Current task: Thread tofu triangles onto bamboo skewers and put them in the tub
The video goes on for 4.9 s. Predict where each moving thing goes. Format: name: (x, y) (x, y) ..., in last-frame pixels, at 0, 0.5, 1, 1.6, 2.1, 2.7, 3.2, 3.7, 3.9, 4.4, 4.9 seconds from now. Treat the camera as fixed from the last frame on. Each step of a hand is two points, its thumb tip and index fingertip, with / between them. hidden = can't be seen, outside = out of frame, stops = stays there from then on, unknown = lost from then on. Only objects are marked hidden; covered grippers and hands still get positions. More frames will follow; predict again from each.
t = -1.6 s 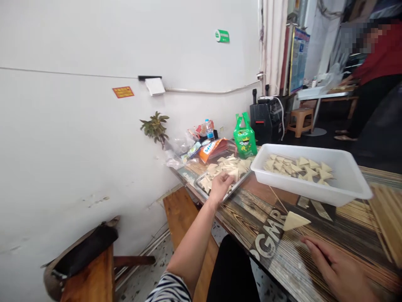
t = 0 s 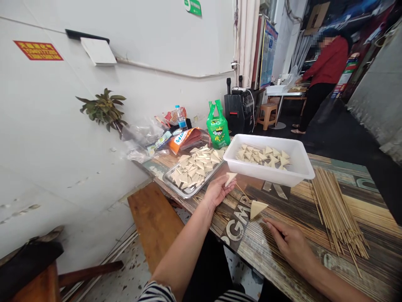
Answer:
tofu triangle: (257, 208) (256, 208) (256, 208) (257, 208) (259, 203) (260, 202) (260, 202) (259, 203) (258, 203) (260, 202) (263, 202)
tofu triangle: (231, 177) (231, 178) (233, 180) (236, 182) (249, 192) (252, 191) (251, 191) (250, 192) (250, 192) (252, 191) (254, 190)
tofu triangle: hidden hidden hidden hidden hidden hidden hidden (180, 169) (201, 170) (216, 174) (233, 179)
left hand: (229, 176)/(232, 176) (228, 174)/(233, 176) (231, 176)/(235, 178) (235, 179)/(240, 180) (245, 185)/(248, 185) (188, 177)/(179, 176) (188, 178)/(185, 172) (188, 173)/(184, 165) (206, 175)/(204, 168) unknown

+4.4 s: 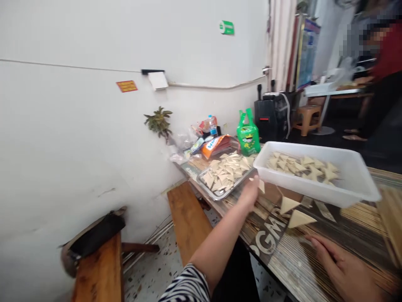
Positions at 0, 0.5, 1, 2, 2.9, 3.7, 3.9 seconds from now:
bamboo skewer: (292, 212) (295, 213) (286, 219) stops
tofu triangle: (300, 220) (303, 220) (294, 227) stops
tofu triangle: (289, 205) (291, 204) (281, 213) stops
tofu triangle: (248, 182) (267, 189) (261, 186) (261, 187) (263, 188) (269, 192) (271, 194)

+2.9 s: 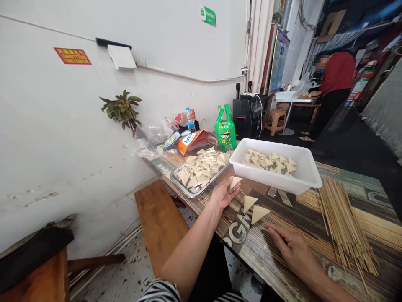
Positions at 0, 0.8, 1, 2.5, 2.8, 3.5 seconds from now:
bamboo skewer: (252, 206) (253, 207) (254, 207) (265, 165) hidden hidden
tofu triangle: (259, 213) (260, 213) (260, 213) (265, 164) hidden hidden
tofu triangle: (249, 202) (250, 202) (250, 201) (262, 160) hidden hidden
tofu triangle: (235, 181) (240, 185) (241, 186) (258, 157) hidden hidden
left hand: (233, 177)/(233, 179) (238, 181)/(238, 183) (240, 182)/(241, 183) (236, 193)/(234, 185) stops
right hand: (270, 232)/(263, 227) (271, 232)/(263, 228) (271, 231)/(264, 227) (270, 157)/(265, 158) (271, 152)/(267, 153) (306, 176)/(296, 173)

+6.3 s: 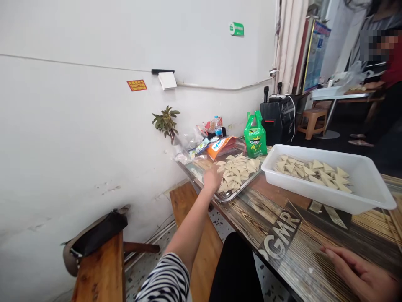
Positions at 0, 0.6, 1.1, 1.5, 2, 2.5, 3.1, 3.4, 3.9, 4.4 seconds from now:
bamboo skewer: (308, 230) (301, 227) (304, 224) (306, 222) (310, 219) (304, 219) (302, 224) (300, 216) (300, 221) (294, 225)
tofu triangle: hidden hidden hidden hidden (271, 186) (271, 191) (270, 202) (259, 200) (266, 197) (263, 190)
left hand: (223, 172)/(220, 166) (219, 173)/(222, 172) (216, 166)/(218, 167) unknown
right hand: (327, 255)/(320, 252) (317, 251)/(309, 257) (295, 163)/(294, 175) unknown

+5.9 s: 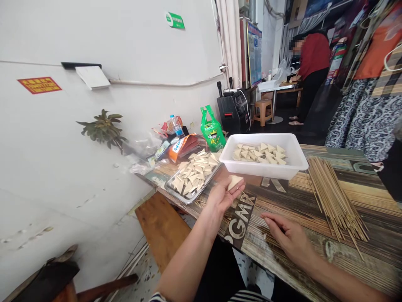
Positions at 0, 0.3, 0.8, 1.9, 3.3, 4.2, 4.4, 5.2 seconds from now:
bamboo skewer: (254, 207) (255, 208) (256, 207) (253, 198) (251, 196) (254, 193) (253, 195) (250, 204)
tofu triangle: (234, 181) (237, 182) (240, 183) (258, 202) (254, 202) (259, 200) (257, 202) (255, 208)
tofu triangle: hidden hidden hidden hidden hidden (222, 173) (233, 178) (229, 180)
left hand: (232, 179)/(232, 178) (234, 179)/(235, 178) (236, 181)/(237, 180) (255, 199)/(259, 198) (193, 178)/(192, 178) (222, 176)/(223, 175) (228, 178)/(229, 177) (227, 178)/(227, 178)

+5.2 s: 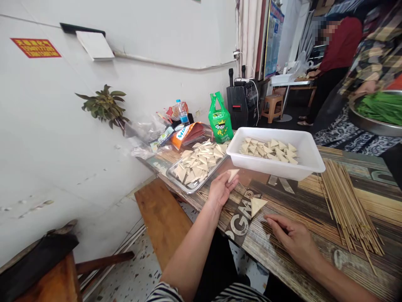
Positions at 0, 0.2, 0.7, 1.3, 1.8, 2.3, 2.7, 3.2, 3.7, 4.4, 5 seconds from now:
bamboo skewer: (252, 200) (252, 200) (253, 198) (252, 197) (252, 197) (253, 196) (258, 192) (255, 193) (255, 194) (255, 195) (250, 198)
tofu triangle: (257, 206) (257, 205) (257, 204) (256, 203) (256, 204) (257, 203) (263, 198) (260, 199) (259, 199) (259, 200) (255, 203)
tofu triangle: (232, 174) (233, 174) (236, 175) (237, 176) (239, 178) (243, 181) (255, 187) (253, 188) (251, 189) (252, 189) (247, 193)
left hand: (230, 172)/(230, 172) (230, 172)/(231, 172) (233, 174)/(233, 172) (234, 173)/(235, 174) (237, 174)/(237, 176) (241, 178)/(242, 178) unknown
right hand: (269, 221)/(263, 218) (270, 222)/(262, 218) (270, 221)/(263, 217) (269, 220)/(262, 216) (268, 221)/(262, 216) (269, 221)/(262, 215) (274, 216)/(269, 210) (271, 216)/(264, 212) (270, 216)/(264, 212) (270, 216)/(263, 212) (268, 221)/(260, 215)

